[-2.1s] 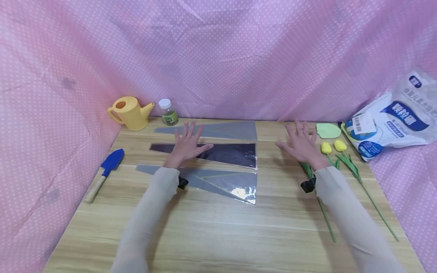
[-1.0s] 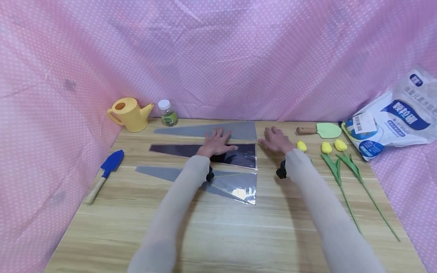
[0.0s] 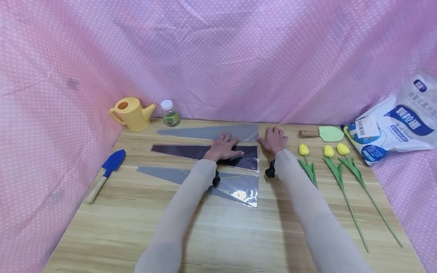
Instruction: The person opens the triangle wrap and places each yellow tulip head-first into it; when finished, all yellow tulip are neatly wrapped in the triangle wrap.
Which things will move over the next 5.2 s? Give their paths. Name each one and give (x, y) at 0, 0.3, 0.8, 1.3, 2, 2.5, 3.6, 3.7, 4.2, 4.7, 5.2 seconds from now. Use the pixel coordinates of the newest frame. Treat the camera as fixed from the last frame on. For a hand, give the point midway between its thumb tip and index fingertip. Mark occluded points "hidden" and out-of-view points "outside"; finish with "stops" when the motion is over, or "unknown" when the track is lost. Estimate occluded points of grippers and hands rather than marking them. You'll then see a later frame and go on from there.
right hand: (262, 136) (259, 134) (255, 120) (256, 116) (251, 118) (250, 121) (248, 126) (248, 127) (250, 132) (252, 135) (249, 133)

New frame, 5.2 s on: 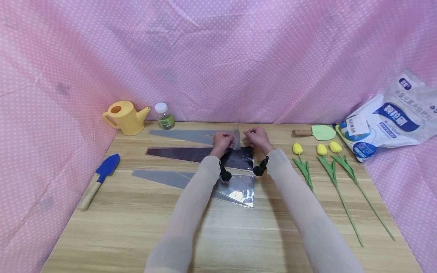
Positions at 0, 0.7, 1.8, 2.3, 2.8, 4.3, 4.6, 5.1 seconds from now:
yellow tulip: (309, 180) (309, 180) (309, 180) (309, 180) (309, 180) (309, 178) (311, 176) (314, 172)
right hand: (244, 133) (267, 131) (313, 160) (315, 176) (314, 192) (310, 191) (308, 187) (307, 181)

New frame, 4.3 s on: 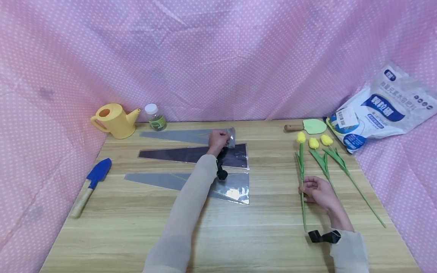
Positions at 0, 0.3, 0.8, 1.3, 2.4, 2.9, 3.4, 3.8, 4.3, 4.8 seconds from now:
yellow tulip: (302, 173) (304, 170) (305, 166) (305, 161) (309, 153) (302, 142) (298, 135) (294, 131) (288, 126) (282, 121)
right hand: (303, 185) (301, 182) (299, 176) (295, 168) (293, 155) (288, 143) (283, 134) (280, 129) (273, 125) (267, 122)

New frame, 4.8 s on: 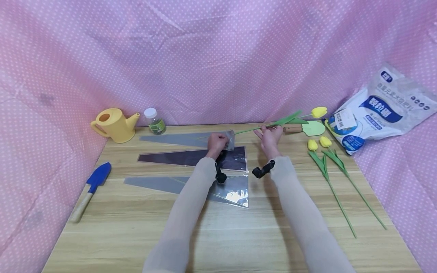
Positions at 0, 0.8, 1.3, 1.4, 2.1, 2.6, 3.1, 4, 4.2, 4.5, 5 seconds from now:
yellow tulip: (280, 123) (277, 124) (269, 125) (268, 126) (262, 126) (260, 126) (259, 126) (252, 127) (251, 128) (248, 129) (245, 130)
left hand: (227, 140) (228, 132) (232, 130) (233, 130) (236, 128) stops
right hand: (265, 124) (264, 125) (257, 127) (256, 127) (250, 129) (254, 124) (258, 126) (249, 128) (248, 128) (246, 130) (257, 124)

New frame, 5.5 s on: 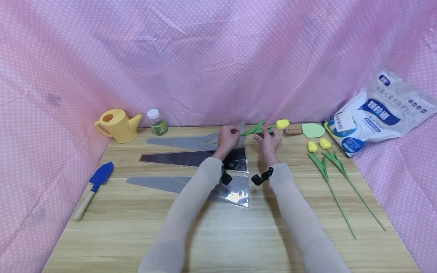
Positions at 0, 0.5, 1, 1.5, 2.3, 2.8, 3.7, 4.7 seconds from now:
yellow tulip: (246, 133) (244, 133) (239, 133) (233, 134) (230, 137) stops
right hand: (263, 126) (261, 126) (255, 128) (249, 129) (253, 130) (252, 130) (256, 131) (259, 130)

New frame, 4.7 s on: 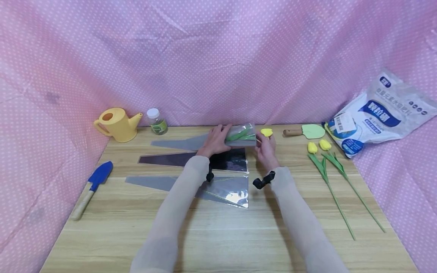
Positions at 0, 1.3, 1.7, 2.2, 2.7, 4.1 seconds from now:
translucent gray triangle wrap: (205, 141) (204, 140) (204, 140) (204, 140) (204, 139) (194, 139)
yellow tulip: (230, 138) (223, 139) (222, 140) (218, 139) (211, 140) (198, 140)
right hand: (259, 131) (260, 131) (259, 132) (259, 133) (254, 133) (250, 138)

